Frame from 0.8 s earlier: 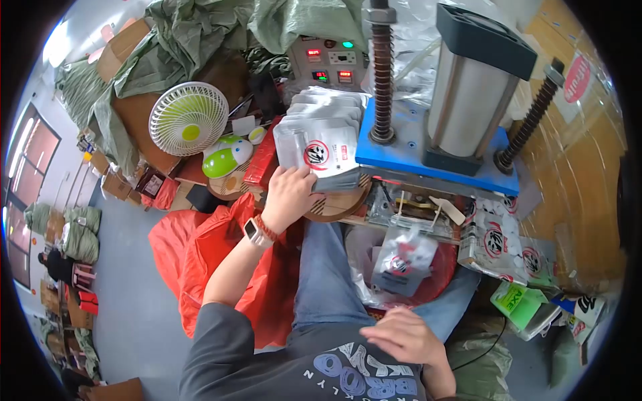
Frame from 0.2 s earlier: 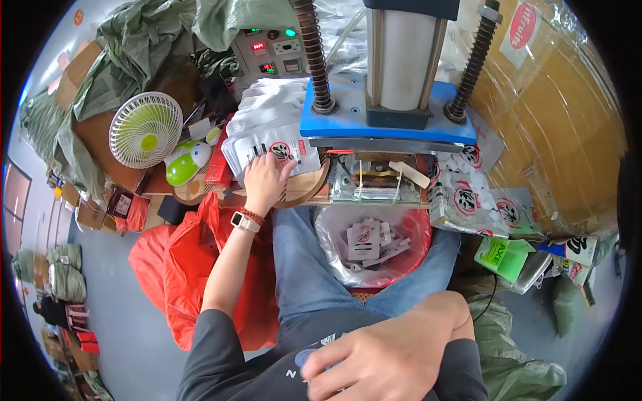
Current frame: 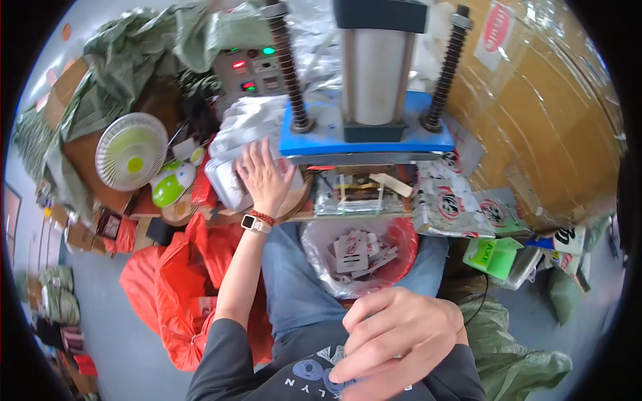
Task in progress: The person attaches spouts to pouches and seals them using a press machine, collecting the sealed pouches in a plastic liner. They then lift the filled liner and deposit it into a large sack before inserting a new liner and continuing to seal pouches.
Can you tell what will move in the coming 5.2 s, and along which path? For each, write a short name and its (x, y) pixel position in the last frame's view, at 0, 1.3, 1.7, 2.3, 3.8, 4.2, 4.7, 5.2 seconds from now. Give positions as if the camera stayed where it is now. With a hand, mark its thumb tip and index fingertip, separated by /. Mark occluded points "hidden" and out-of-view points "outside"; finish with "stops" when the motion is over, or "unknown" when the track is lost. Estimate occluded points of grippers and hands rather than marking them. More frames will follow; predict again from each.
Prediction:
silver pouch with red logo: (239, 178) hidden (325, 240) (359, 261) (363, 214) hidden hidden hidden
silver pouch with red logo: hidden hidden (262, 184) (262, 184) (338, 258) (361, 257) (363, 218) (362, 215)
silver pouch with red logo: hidden hidden hidden hidden (266, 180) (266, 180) (266, 180) (288, 215)
white plastic spout: hidden hidden (418, 245) (386, 247) hidden hidden hidden hidden
white plastic spout: hidden hidden hidden hidden (372, 285) (382, 252) hidden hidden
left hand: (290, 162)/(268, 152) (282, 231)/(283, 216) (306, 261)/(320, 244) (353, 267)/(359, 261) (331, 271)/(334, 256) (355, 264)/(362, 258) (356, 209)/(352, 200) (282, 237)/(288, 225)
right hand: outside (434, 195)/(432, 190) (414, 256)/(423, 233) (383, 258)/(387, 240) (381, 294)/(373, 282) (382, 261)/(386, 236) (436, 218)/(440, 213) (446, 234)/(463, 215)

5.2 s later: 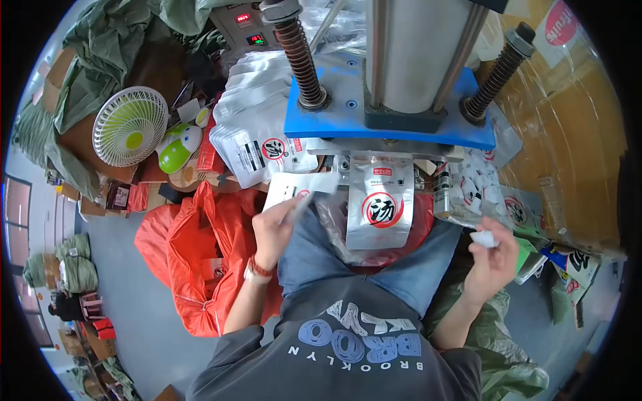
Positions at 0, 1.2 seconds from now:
silver pouch with red logo: (298, 192) (378, 203)
left hand: (292, 212)/(299, 200) (334, 182)/(300, 153)
right hand: (467, 240)/(489, 225) (453, 220)/(457, 207)

